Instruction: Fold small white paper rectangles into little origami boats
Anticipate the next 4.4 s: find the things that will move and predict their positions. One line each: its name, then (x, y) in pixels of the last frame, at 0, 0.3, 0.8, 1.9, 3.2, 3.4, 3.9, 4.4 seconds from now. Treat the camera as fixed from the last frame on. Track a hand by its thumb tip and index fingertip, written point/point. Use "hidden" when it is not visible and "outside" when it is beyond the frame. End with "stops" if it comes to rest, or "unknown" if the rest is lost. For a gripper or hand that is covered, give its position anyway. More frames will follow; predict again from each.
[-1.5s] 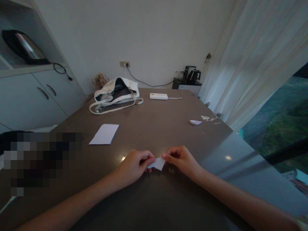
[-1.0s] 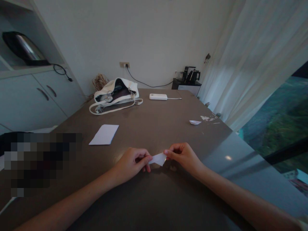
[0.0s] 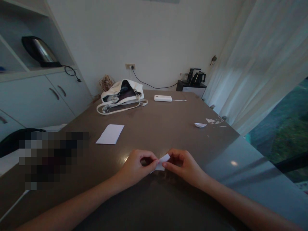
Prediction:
left hand: (160, 162)/(159, 167) (162, 161)/(160, 167) (165, 167)/(161, 161) (165, 169)/(161, 161) (162, 165)/(163, 160) (162, 163)/(164, 156) (159, 161)/(164, 159) (162, 159)/(162, 163)
right hand: (162, 165)/(165, 165) (163, 161)/(166, 164) (163, 160)/(164, 161) (162, 166)/(164, 160) (165, 161)/(167, 153) (165, 160)/(172, 154) (164, 161)/(161, 165) (164, 166)/(161, 158)

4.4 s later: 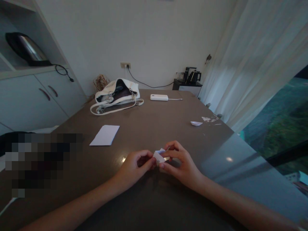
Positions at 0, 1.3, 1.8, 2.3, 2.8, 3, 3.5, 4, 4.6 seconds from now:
small white folded paper: (160, 157) (160, 167) (161, 166) (164, 166) (162, 165) (165, 164) (159, 167) (158, 168) (157, 169)
left hand: (158, 159)/(158, 163) (155, 165)/(156, 167) (157, 167)/(161, 166) (159, 164)/(160, 163) (158, 164)/(158, 162) (161, 169)/(162, 161) (158, 165)/(154, 169) (160, 163)/(156, 168) (155, 166)/(154, 169)
right hand: (160, 166)/(157, 158) (157, 164)/(159, 167) (158, 164)/(160, 165) (161, 161)/(161, 163) (160, 159)/(161, 161) (167, 157)/(166, 159) (159, 166)/(158, 162) (160, 164)/(160, 166) (160, 170)/(159, 171)

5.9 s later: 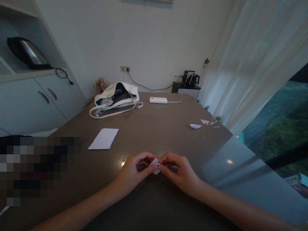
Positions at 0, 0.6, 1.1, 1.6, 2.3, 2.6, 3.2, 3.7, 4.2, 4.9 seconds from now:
small white folded paper: (155, 166) (157, 170) (156, 171) (156, 167) (159, 163) (158, 160) (156, 171) stops
left hand: (158, 166)/(158, 163) (158, 165)/(157, 166) (157, 164)/(155, 166) (155, 160)/(152, 166) (157, 165)/(153, 172) (153, 163)/(154, 166) (154, 177)/(155, 175) (153, 168)/(150, 170) (154, 167)/(149, 169) (152, 165)/(148, 169)
right hand: (158, 167)/(157, 167) (157, 165)/(158, 168) (155, 167)/(161, 177) (154, 175)/(158, 182) (159, 162)/(162, 170) (160, 165)/(158, 164) (160, 176)/(158, 178) (159, 169)/(159, 171) (161, 168)/(159, 170) (161, 171)/(160, 171)

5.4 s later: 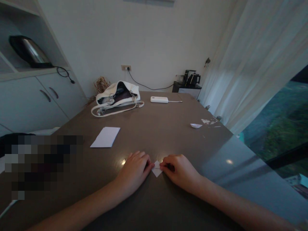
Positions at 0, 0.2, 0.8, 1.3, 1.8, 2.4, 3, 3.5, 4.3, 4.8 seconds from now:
left hand: (153, 164)/(149, 167) (154, 164)/(150, 167) (154, 165)/(157, 166) (149, 161)/(152, 160) (151, 163)/(151, 166) (154, 162)/(156, 162) (156, 173)/(156, 172) (154, 172)/(153, 172) (154, 166)/(151, 169) (154, 166)/(155, 165)
right hand: (164, 167)/(162, 171) (164, 167)/(161, 170) (171, 167)/(165, 171) (173, 169)/(166, 172) (166, 168)/(164, 166) (162, 161)/(164, 155) (164, 172)/(162, 175) (165, 170)/(162, 174) (164, 166)/(163, 169) (164, 167)/(160, 166)

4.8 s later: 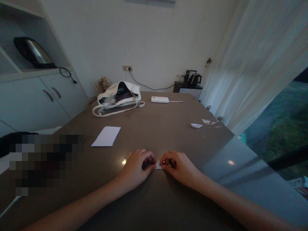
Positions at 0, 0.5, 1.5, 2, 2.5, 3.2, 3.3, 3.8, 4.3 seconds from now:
left hand: (154, 166)/(155, 164) (157, 171)/(152, 175) (145, 172)/(149, 175) (143, 170)/(144, 177) (153, 172)/(158, 164) (161, 167)/(162, 168) (161, 166)/(162, 169) (160, 163)/(161, 169) (162, 170)/(163, 170)
right hand: (164, 167)/(160, 165) (165, 174)/(165, 176) (166, 171)/(160, 171) (167, 175)/(159, 173) (160, 171)/(159, 169) (157, 164)/(161, 161) (158, 164)/(161, 161) (158, 162)/(160, 160) (160, 167)/(160, 163)

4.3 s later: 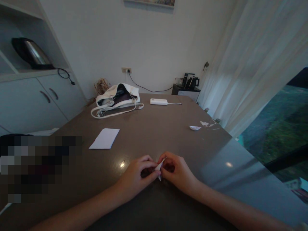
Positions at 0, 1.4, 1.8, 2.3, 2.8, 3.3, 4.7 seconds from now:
small white folded paper: (159, 169) (155, 166) (157, 166) (159, 167) (162, 178) (159, 183) (160, 185)
left hand: (161, 173)/(162, 173) (158, 165)/(155, 168) (158, 169)/(155, 170) (157, 170)/(151, 175) (159, 179)/(153, 185) (159, 180)/(152, 189) (160, 186)/(154, 193)
right hand: (159, 170)/(159, 166) (157, 171)/(159, 176) (158, 170)/(162, 176) (157, 174)/(162, 178) (158, 184)/(167, 195) (157, 188)/(164, 202) (159, 182)/(164, 201)

